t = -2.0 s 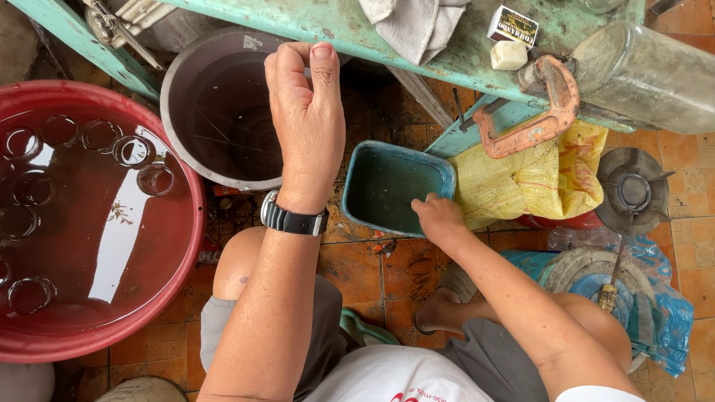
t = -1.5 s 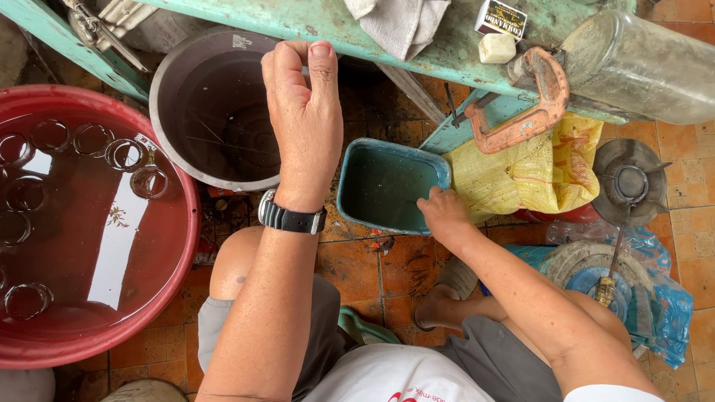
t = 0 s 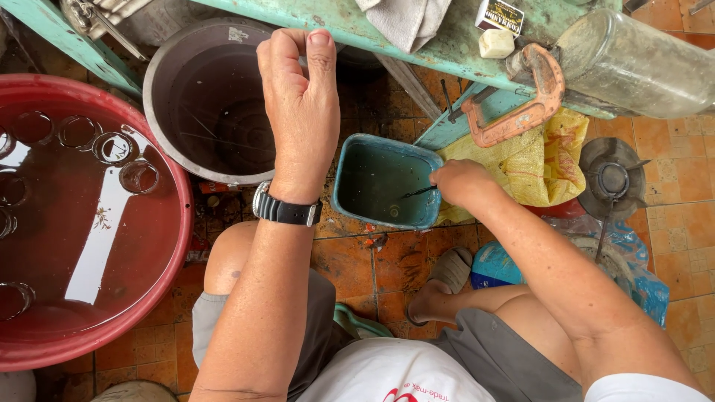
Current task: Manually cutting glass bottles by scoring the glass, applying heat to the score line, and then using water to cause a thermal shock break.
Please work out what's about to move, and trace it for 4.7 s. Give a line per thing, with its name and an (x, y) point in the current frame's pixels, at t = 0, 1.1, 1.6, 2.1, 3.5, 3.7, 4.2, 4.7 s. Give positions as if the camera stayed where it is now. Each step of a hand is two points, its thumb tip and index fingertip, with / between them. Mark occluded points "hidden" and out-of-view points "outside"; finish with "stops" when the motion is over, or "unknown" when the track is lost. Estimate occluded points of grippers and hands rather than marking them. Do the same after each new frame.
black twisted wire hook: (417, 192) hidden hidden (411, 202) hidden hidden (395, 192) (413, 199)
left hand: (318, 37)/(326, 58) (324, 43)/(328, 65) (325, 43)/(326, 62) (327, 41)/(329, 65) (338, 46)/(336, 68) stops
right hand: (458, 181)/(433, 183) (425, 211)/(420, 200) (431, 203)/(420, 195) (427, 199)/(422, 206) (426, 210)/(423, 219) (412, 203)/(413, 206) (406, 191)/(398, 198) (431, 210)/(421, 206)

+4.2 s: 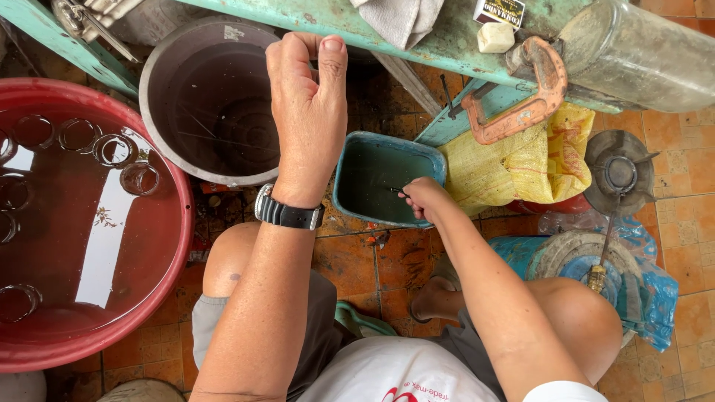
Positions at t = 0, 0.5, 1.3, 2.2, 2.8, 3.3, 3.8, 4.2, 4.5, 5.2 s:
black twisted wire hook: (397, 190) (416, 197) (401, 205) (404, 186) (393, 184) (401, 189) (409, 194) (415, 199) (423, 199) (429, 200)
left hand: (331, 44)/(332, 65) (333, 47)/(335, 69) (329, 44)/(329, 66) (341, 44)/(338, 65) (355, 52)/(347, 71) (370, 60)/(357, 74) (374, 59)/(359, 72) (376, 58)/(360, 73) stops
right hand: (408, 188)/(401, 195) (434, 207)/(423, 203) (412, 201)/(407, 209) (423, 200)/(422, 196) (407, 186)/(403, 184) (414, 200)/(404, 195) (433, 209)/(417, 207) (434, 199)/(431, 210) (444, 192)/(439, 198) (472, 193)/(464, 199)

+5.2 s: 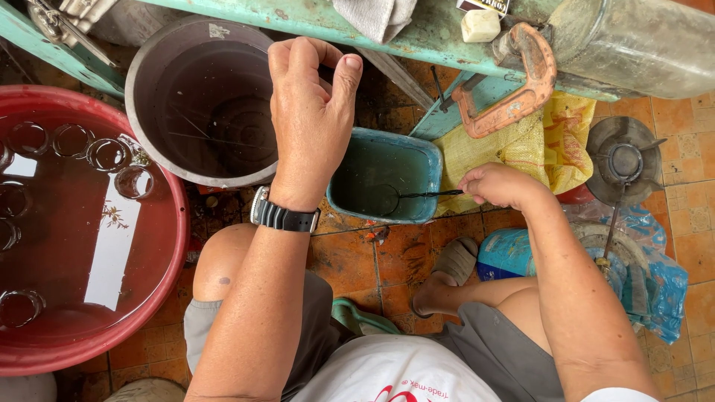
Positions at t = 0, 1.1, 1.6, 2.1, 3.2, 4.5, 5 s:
black twisted wire hook: (425, 194) (406, 222) (412, 213) (417, 209) (444, 196) (459, 229) hidden
cut-off glass bottle top: (380, 200) (364, 194) (389, 184) (394, 175) (405, 163) (551, 238) (677, 179)
left hand: (352, 57)/(339, 70) (370, 147)/(362, 141) (358, 203)/(353, 167) (376, 187)/(362, 157) (398, 168)/(368, 137) (477, 234)/(504, 182) (584, 178)/(636, 124)
right hand: (468, 187)/(460, 193) (437, 235)/(429, 231) (440, 228)/(430, 223) (443, 229)/(431, 225) (471, 226)/(456, 218) (468, 258)/(458, 251) (460, 258)/(454, 251)

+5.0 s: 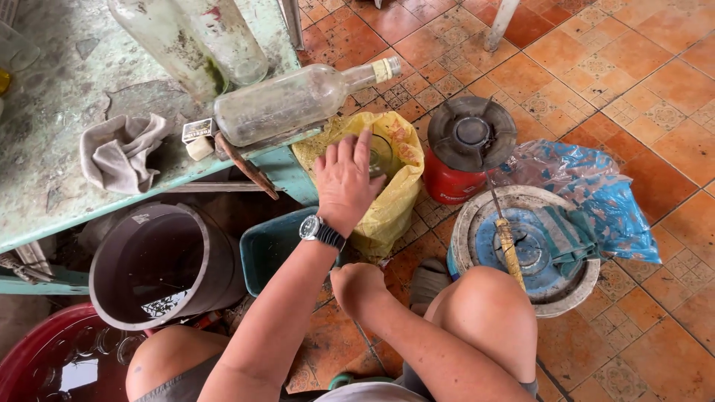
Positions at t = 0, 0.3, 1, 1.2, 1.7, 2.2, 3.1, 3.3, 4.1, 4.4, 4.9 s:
black twisted wire hook: hidden hidden hidden hidden (311, 253) (310, 230) (71, 157) (67, 165) stops
cut-off glass bottle top: (377, 155) (375, 174) (375, 174) (375, 174) hidden hidden hidden hidden hidden hidden hidden
left hand: (380, 178)/(364, 129) (383, 203)/(373, 180) (374, 223)/(378, 208) (362, 220)/(364, 204) (268, 259)/(263, 246) (253, 273)/(246, 277) (235, 271)/(229, 270) (232, 274)/(228, 273) (265, 261)/(261, 259) (264, 260)/(266, 255) (261, 257)/(263, 251)
right hand: (352, 288)/(347, 284) (355, 298)/(343, 289) (347, 300)/(346, 302) (349, 295)/(343, 290) (348, 278)/(339, 280) (354, 274)/(351, 258) (36, 237)/(31, 186) (112, 285)/(121, 281) (353, 236)/(361, 234) (358, 145)/(352, 140) (373, 195)/(365, 168)

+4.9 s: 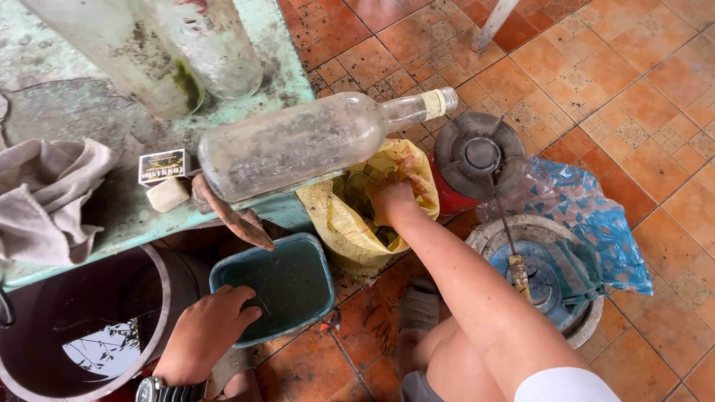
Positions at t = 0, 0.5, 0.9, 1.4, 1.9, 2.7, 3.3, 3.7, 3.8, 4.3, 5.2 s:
light grey cloth rag: (47, 199) (47, 199) (47, 199) (47, 199) (47, 199) (37, 207) (320, 393) (301, 363) (330, 356) (312, 365) (303, 331)
left hand: (256, 310)/(254, 298) (259, 307)/(259, 298) (258, 316)/(249, 309) (233, 318)/(236, 303) (190, 340)/(183, 332) outside outside/(322, 398) outside/(355, 399) (284, 392)/(334, 381) (289, 361)/(299, 373) (276, 370)/(299, 329)
right hand: (379, 220)/(367, 186) (372, 218)/(385, 212) (411, 191)/(407, 194) (331, 384)/(341, 381) (312, 358)/(322, 349) (303, 383)/(317, 370) (330, 355)/(298, 356) (334, 332)/(301, 343) (342, 332)/(314, 337) (323, 349)/(286, 362) (301, 340)/(293, 312)

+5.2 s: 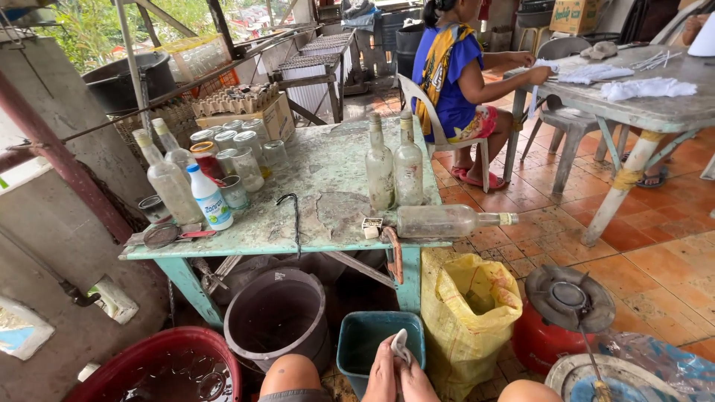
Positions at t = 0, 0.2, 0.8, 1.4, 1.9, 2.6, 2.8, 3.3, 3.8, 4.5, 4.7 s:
light grey cloth rag: (400, 347) (408, 343) (415, 340) (409, 339) (389, 338) (372, 376) (385, 369) (418, 371) (399, 352) (401, 336) (400, 371)
left hand: (383, 342)/(401, 334) (378, 333)/(385, 324) (411, 347)/(398, 344) (375, 316)/(372, 329) (343, 311)/(342, 321) (365, 327)/(361, 337) (371, 339)/(374, 336) (392, 354)/(392, 357) (360, 327)/(369, 319) (354, 318)/(358, 308) (371, 339)/(370, 327)
right hand: (397, 352)/(394, 342) (415, 343)/(416, 341) (423, 334)/(420, 330) (441, 325)/(436, 327) (427, 335)/(419, 339) (395, 362)/(392, 362) (414, 345)/(414, 353) (427, 341)/(427, 337) (435, 349)/(434, 330) (430, 340)/(434, 336) (438, 346)/(439, 343)

